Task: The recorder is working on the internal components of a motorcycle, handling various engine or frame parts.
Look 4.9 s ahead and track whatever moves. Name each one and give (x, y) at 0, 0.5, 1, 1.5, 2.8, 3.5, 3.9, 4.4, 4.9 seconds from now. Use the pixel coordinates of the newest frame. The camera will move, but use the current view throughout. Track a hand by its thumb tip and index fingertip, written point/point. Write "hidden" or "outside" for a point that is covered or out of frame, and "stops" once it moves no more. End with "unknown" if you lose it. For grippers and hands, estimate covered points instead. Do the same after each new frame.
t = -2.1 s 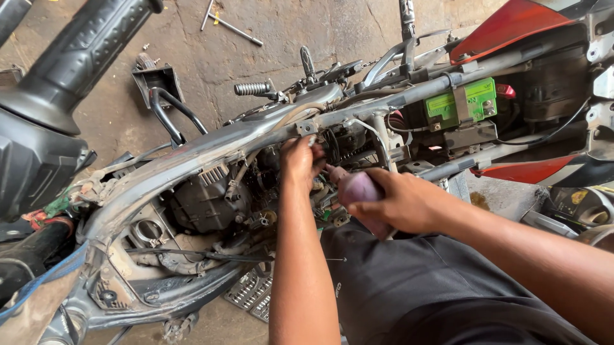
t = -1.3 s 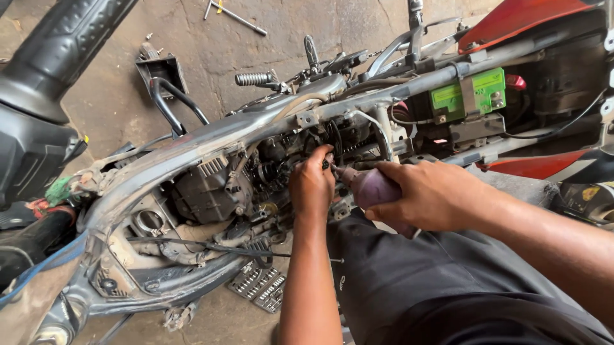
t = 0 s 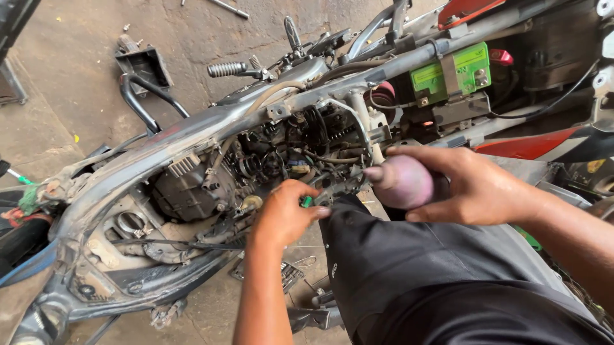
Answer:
purple squeeze bottle: (405, 182) (360, 214) (354, 214) (376, 185) (401, 192) (399, 189) (395, 189) (404, 188) (416, 231)
green wire connector: (306, 201) (310, 214) (311, 224) hidden hidden hidden hidden hidden (301, 184)
left hand: (325, 208)/(310, 191) (304, 215)/(307, 192) (303, 217)/(307, 194) (297, 146)/(290, 142) (307, 140)/(299, 132) (334, 149)/(333, 144) (342, 157)/(342, 152) (352, 156)/(348, 152) (299, 202)/(292, 183)
right hand: (411, 221)/(391, 151) (381, 235)/(345, 187) (371, 238)/(338, 190) (384, 218)/(365, 155) (406, 226)/(395, 160) (404, 222)/(394, 157) (402, 223)/(389, 157) (409, 223)/(396, 155) (413, 267)/(395, 208)

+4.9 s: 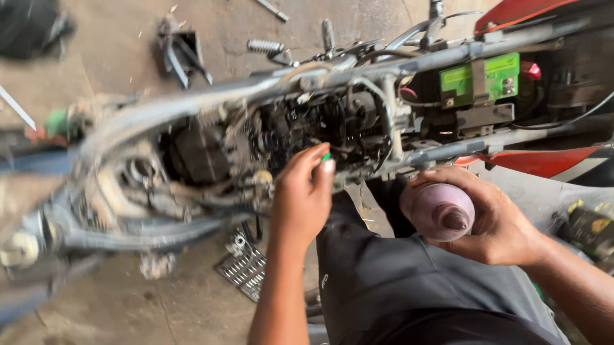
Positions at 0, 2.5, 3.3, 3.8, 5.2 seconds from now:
purple squeeze bottle: (438, 210) (399, 276) hidden hidden hidden
dirty olive rag: hidden (383, 293) (287, 105) (291, 107) (319, 116)
green wire connector: (326, 157) (357, 128) stops
left hand: (328, 163)/(323, 147) (309, 287)/(355, 268) (229, 152)/(206, 152) (234, 148)/(212, 163) (226, 147)/(209, 162)
right hand: (432, 244)/(425, 177) (400, 305)/(380, 298) (288, 115)/(286, 113) (293, 108)/(296, 103) (311, 121)/(312, 117)

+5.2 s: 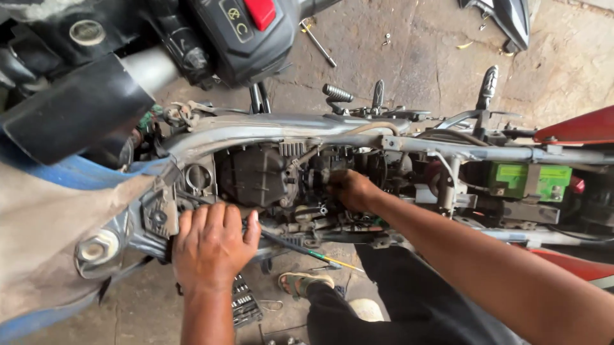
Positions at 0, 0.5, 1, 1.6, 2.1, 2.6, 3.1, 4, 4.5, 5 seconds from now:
dirty olive rag: (335, 182) (332, 175) (353, 168) (339, 166) (339, 167) (339, 171) (337, 169) (332, 169) (419, 191) (335, 164)
left hand: (253, 209)/(230, 220) (254, 211)/(232, 220) (247, 209)/(226, 222) (245, 205)/(225, 218) (243, 204)/(225, 218) (238, 209)/(220, 222) (238, 205)/(221, 220) (238, 200)/(220, 216) stops
right hand: (327, 186)/(327, 180) (325, 181)/(329, 169) (351, 170)/(354, 168) (340, 174)/(342, 173) (338, 175)/(339, 166) (348, 175)/(351, 175) (336, 175)/(331, 170) (335, 174)/(334, 167) (377, 172)/(369, 169) (334, 171)/(335, 167)

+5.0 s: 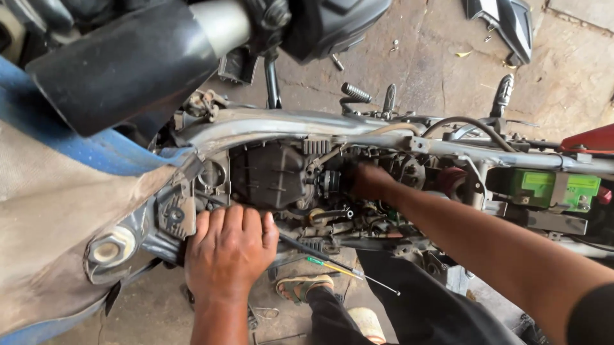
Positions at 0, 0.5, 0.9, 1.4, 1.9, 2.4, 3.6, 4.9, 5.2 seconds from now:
dirty olive rag: (349, 178) (354, 170) (355, 174) (361, 179) (338, 172) (321, 167) (331, 168) (334, 192) (335, 194)
metal hose clamp ring: (212, 173) (212, 173) (212, 173) (212, 173) (212, 173) (212, 173) (267, 201) (258, 200) (257, 198)
left hand: (266, 212)/(248, 228) (268, 213)/(249, 227) (266, 212)/(250, 229) (260, 207)/(249, 220) (263, 213)/(251, 225) (264, 203)/(251, 210) (281, 211)/(269, 215) (270, 207)/(261, 213) (269, 206)/(261, 212)
right hand: (348, 185)/(348, 181) (353, 173)/(351, 169) (353, 181)/(351, 169) (369, 181)/(368, 177) (336, 185)/(342, 177) (336, 186)/(340, 182) (334, 185)/(337, 179) (327, 195)/(326, 186) (334, 194)/(326, 190)

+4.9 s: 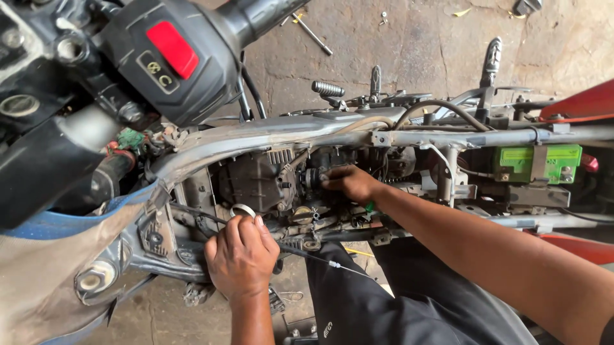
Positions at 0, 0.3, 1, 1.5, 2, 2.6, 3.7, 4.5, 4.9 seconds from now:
dirty olive rag: (331, 181) (334, 182) (343, 172) (334, 252) (451, 324) outside (504, 342) outside outside
metal hose clamp ring: (244, 212) (243, 211) (240, 212) (331, 269) (361, 315) hidden outside outside outside
left hand: (256, 217)/(249, 223) (255, 216)/(249, 222) (250, 217)/(243, 222) (330, 280)/(344, 277) (343, 317)/(367, 295) outside outside outside/(447, 339) (377, 329)/(416, 300)
right hand: (323, 186)/(324, 176) (332, 183)/(325, 180) (343, 166)/(334, 167) (356, 287)/(336, 254) (426, 328)/(415, 316) outside outside/(483, 342) outside outside

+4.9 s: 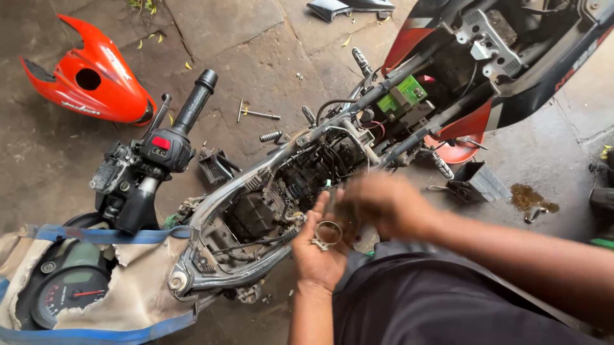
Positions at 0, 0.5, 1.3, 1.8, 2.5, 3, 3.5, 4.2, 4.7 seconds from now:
dirty olive rag: (349, 211) (423, 203) hidden hidden hidden hidden hidden hidden hidden
metal hose clamp ring: (327, 233) (332, 240) (311, 211) (308, 200) (306, 189) (306, 189) (303, 185) (306, 191) (303, 187)
left hand: (310, 213)/(327, 193) (323, 223)/(331, 209) (298, 204)/(301, 190) (317, 194)/(306, 187) (316, 190)/(313, 197) (313, 184)/(307, 195) (313, 188)/(302, 181) (280, 212)/(278, 216) (280, 213)/(277, 218)
right hand: (362, 205)/(351, 194) (419, 218)/(418, 208) (315, 212)/(303, 203) (307, 173)/(306, 171) (315, 181)/(315, 181) (313, 187)/(309, 186) (306, 186)/(312, 186) (310, 196)/(304, 183) (315, 191)/(308, 177)

